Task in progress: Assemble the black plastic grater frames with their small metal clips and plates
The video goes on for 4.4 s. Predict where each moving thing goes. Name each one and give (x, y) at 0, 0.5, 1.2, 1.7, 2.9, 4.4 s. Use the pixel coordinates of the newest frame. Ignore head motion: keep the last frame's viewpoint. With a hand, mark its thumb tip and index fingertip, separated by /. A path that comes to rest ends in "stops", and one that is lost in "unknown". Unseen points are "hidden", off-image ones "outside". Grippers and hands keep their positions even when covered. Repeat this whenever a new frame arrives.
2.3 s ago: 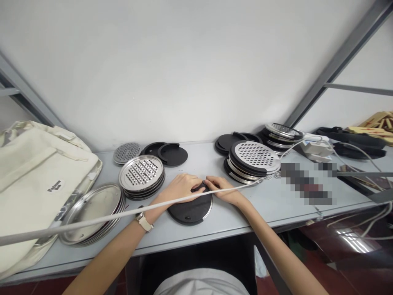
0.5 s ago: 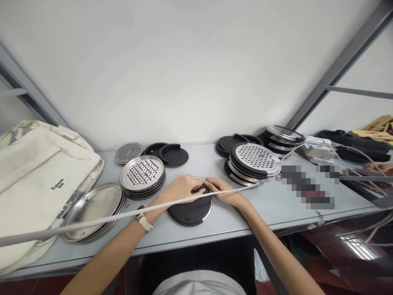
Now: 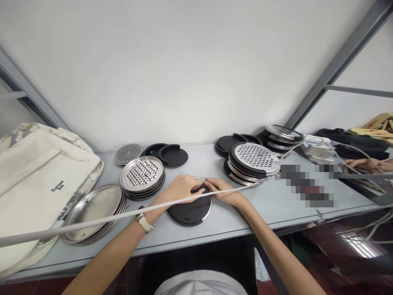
left hand: (204, 190)/(196, 193) (203, 190)/(195, 193) (203, 190)/(195, 192) (203, 190)/(195, 192) (202, 189)/(194, 192) (204, 190)/(208, 179)

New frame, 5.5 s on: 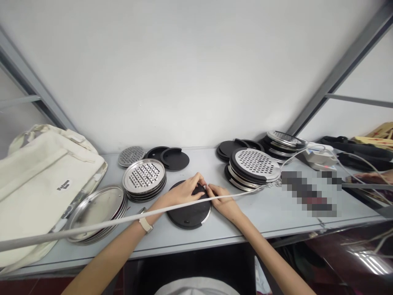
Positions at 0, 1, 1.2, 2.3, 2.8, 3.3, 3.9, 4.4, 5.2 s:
left hand: (202, 194)/(205, 186) (203, 194)/(206, 185) (203, 194)/(206, 185) (202, 194)/(205, 187) (200, 186)/(203, 181) (204, 197)/(199, 198) (204, 199)/(212, 186) (207, 197)/(213, 185) (208, 198)/(211, 185)
right hand: (207, 188)/(208, 197) (208, 193)/(211, 198) (209, 191)/(210, 198) (208, 191)/(207, 196) (213, 192)/(216, 200) (213, 193)/(212, 199) stops

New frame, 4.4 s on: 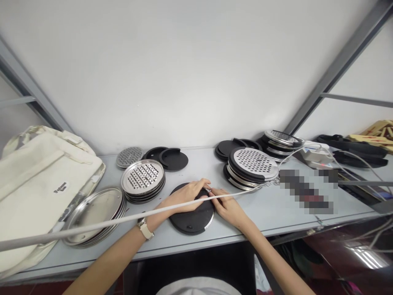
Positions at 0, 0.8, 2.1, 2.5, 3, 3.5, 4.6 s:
left hand: (206, 197)/(212, 185) (207, 198)/(210, 185) (207, 198)/(211, 184) (207, 199)/(212, 188) (207, 198)/(211, 194) stops
right hand: (211, 195)/(204, 193) (211, 195)/(206, 196) (211, 197)/(209, 200) (211, 197)/(207, 199) (211, 197)/(214, 204) (212, 196)/(212, 203) (211, 193)/(210, 201)

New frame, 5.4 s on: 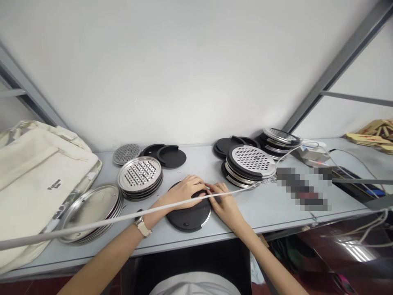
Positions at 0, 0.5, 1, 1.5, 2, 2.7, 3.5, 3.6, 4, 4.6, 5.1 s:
black round grater frame with metal plate: (188, 207) (188, 208) (187, 209) (183, 199) stops
small metal clip: (207, 189) (204, 188) (199, 183) (195, 177) (194, 177) hidden hidden hidden hidden hidden (195, 179)
left hand: (203, 196)/(209, 192) (203, 196)/(198, 190) (201, 193)/(194, 192) (195, 184)/(189, 183) (194, 184)/(188, 186) (195, 184)/(191, 185) (194, 185)/(189, 187) stops
right hand: (209, 193)/(204, 186) (210, 190)/(203, 186) (201, 184)/(206, 189) (196, 175)/(204, 183) stops

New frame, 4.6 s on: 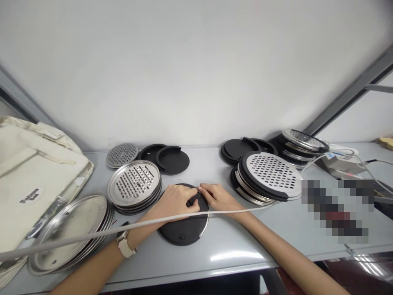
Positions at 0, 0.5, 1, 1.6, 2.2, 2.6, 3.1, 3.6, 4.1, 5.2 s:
right hand: (199, 189)/(204, 200) (200, 189)/(205, 200) (200, 191)/(203, 199) (201, 192)/(204, 200) (203, 191)/(212, 200) (203, 188)/(211, 195) (200, 189)/(207, 197) (199, 190)/(205, 200) stops

